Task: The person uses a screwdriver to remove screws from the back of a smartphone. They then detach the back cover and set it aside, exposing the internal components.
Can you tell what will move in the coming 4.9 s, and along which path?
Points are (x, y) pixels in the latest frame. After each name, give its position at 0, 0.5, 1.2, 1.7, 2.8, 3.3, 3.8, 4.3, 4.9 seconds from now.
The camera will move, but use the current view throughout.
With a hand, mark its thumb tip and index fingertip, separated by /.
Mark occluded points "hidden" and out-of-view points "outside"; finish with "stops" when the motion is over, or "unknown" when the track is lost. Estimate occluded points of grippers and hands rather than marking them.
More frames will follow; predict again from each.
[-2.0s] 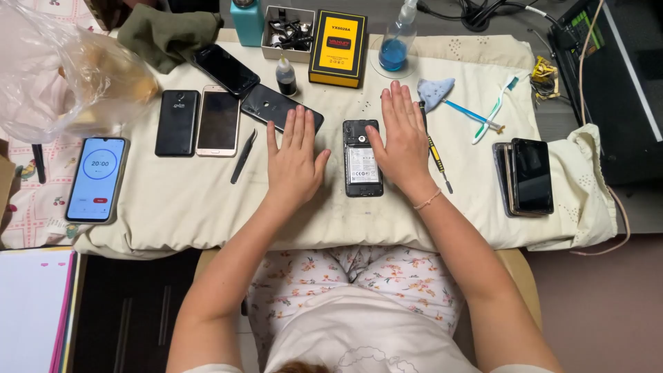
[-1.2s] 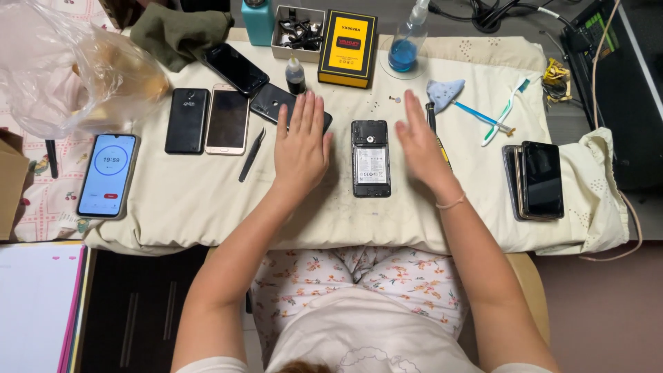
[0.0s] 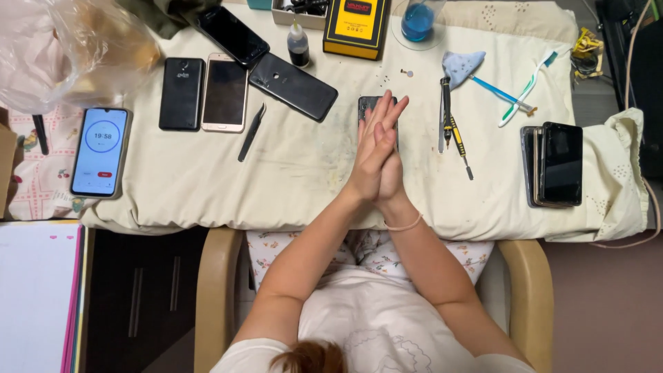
black and yellow screwdriver: (446, 110) (439, 98) (454, 48) (380, 40) (398, 50) (376, 30) (384, 29) (377, 28) (386, 27)
left hand: (393, 129)/(404, 99) (350, 82)/(340, 64) (325, 80)/(303, 78) (361, 128)/(356, 91) (362, 139)/(359, 89) (405, 100)/(414, 56) (414, 90)/(395, 82) (413, 89)/(411, 76) (415, 95)/(418, 77)
right hand: (407, 115)/(406, 91) (452, 108)/(455, 107) (480, 74)/(480, 73) (406, 91)/(417, 84) (420, 96)/(429, 86) (398, 100)/(400, 103) (397, 103)/(401, 106) (388, 107)/(389, 102) (395, 101)/(392, 101)

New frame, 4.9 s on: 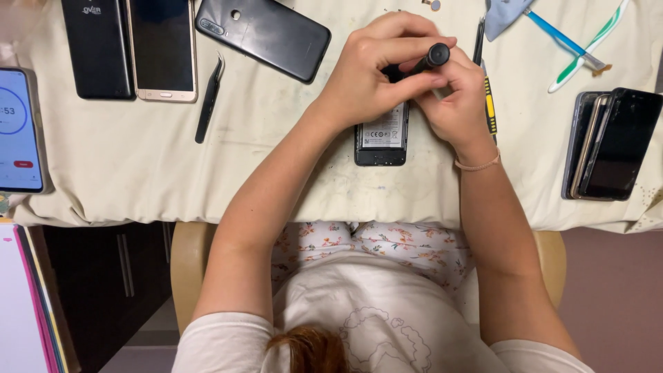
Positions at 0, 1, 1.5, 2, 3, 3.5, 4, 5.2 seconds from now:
black and yellow screwdriver: (426, 63) (439, 40) (444, 37) (442, 37) (441, 41) (428, 59) (448, 39) (438, 51)
left hand: (444, 74)/(453, 45) (425, 37)/(424, 16) (396, 8)/(397, 12) (395, 8)/(395, 11) (423, 54)/(446, 15) (439, 67)/(442, 48) (395, 16)/(396, 17) (412, 40)/(420, 3)
right hand: (412, 71)/(407, 69) (412, 70)/(421, 54) (418, 66)/(421, 41) (417, 67)/(419, 44) (420, 74)/(428, 61) (407, 81)/(405, 72) (423, 61)/(431, 43) (415, 72)/(412, 61)

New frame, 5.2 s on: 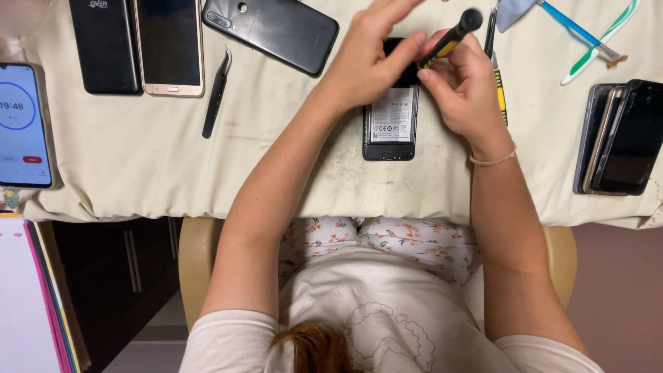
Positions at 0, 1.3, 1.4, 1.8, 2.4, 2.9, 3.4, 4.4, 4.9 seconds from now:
black and yellow screwdriver: (446, 44) (438, 47) (452, 33) (458, 32) (484, 27) (485, 26) (484, 26) (442, 62) hidden
left hand: (420, 32)/outside (446, 59)/(442, 44) (449, 48)/(442, 9) (406, 24)/(411, 20) (399, 73)/(400, 83) (406, 71)/(410, 78) (394, 75)/(398, 83) (364, 51)/(372, 34) (338, 34)/(321, 45)
right hand: (423, 66)/(421, 54) (412, 73)/(414, 55) (417, 61)/(422, 54) (432, 50)/(435, 37) (465, 30)/(473, 21) (465, 29)/(475, 19) (468, 27)/(477, 23) (424, 61)/(421, 66) unknown

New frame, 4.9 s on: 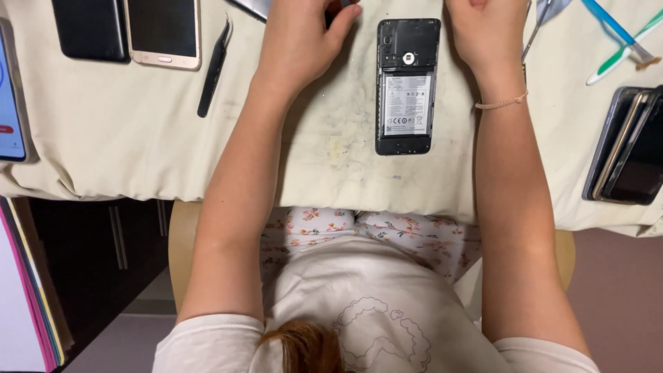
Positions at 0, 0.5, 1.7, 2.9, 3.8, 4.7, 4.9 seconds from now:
black smartphone with exposed battery: (406, 87) (406, 87) (412, 88) (408, 89) (434, 78) stops
black and yellow screwdriver: hidden hidden (500, 56) (495, 59) (523, 60) stops
left hand: (355, 9)/(335, 20) (390, 81)/(388, 15) (390, 132)/(395, 19) (386, 115)/(383, 20) (408, 74)/(416, 36) (409, 65)/(421, 34) (408, 65)/(421, 38)

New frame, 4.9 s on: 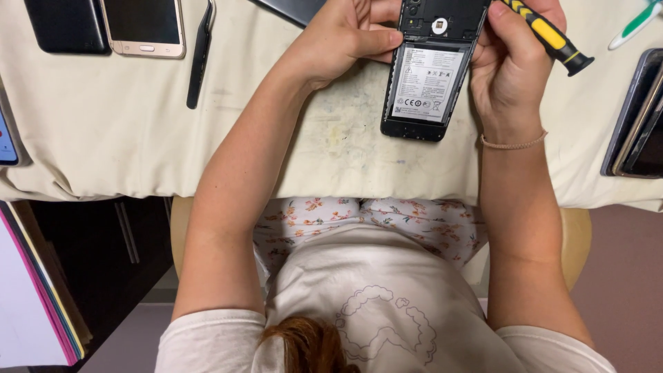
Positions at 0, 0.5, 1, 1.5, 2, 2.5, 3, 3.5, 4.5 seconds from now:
black smartphone with exposed battery: (433, 58) (457, 20) (474, 16) (442, 48) (425, 52) (436, 67) stops
black and yellow screwdriver: (538, 26) (578, 27) (599, 35) outside outside outside outside outside outside
left hand: (406, 41)/(420, 9) (399, 40)/outside (392, 5)/outside (396, 44)/(401, 8) (384, 48)/outside outside outside outside outside
right hand: (494, 5)/outside outside outside outside/(501, 19) outside/(411, 10) (395, 3)/(396, 15) outside/(426, 4) (390, 14)/outside (398, 13)/outside

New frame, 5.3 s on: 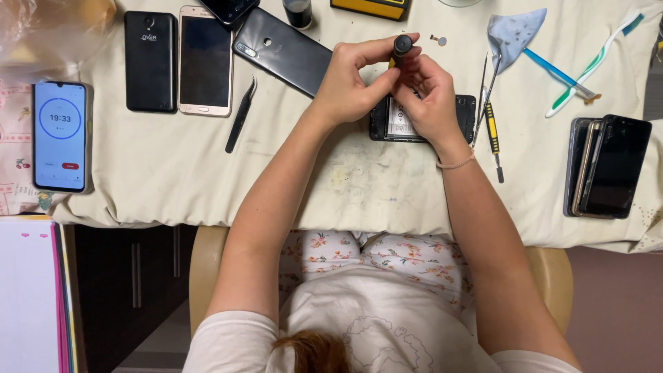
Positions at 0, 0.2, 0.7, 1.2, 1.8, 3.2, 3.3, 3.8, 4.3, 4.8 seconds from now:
black and yellow screwdriver: (397, 58) (401, 61) (401, 61) (401, 56) (459, 44) (469, 54) (444, 57) (422, 62) (402, 52) (402, 78)
left hand: (391, 72)/(416, 39) (406, 72)/(409, 61) (412, 69)/(398, 59) (410, 74)/(404, 30) (381, 68)/(384, 63) (374, 52)/(382, 43) (364, 48)/(369, 41) (360, 47)/(365, 43) (400, 58)/(408, 40) (406, 76)/(387, 78)
right hand: (392, 79)/(392, 66) (384, 87)/(387, 73) (386, 85)/(390, 84) (389, 80)/(390, 76) (428, 60)/(432, 50) (437, 56)/(445, 52) (413, 68)/(419, 65) (395, 80)/(395, 77) (385, 83)/(385, 83) (388, 76)/(385, 86)

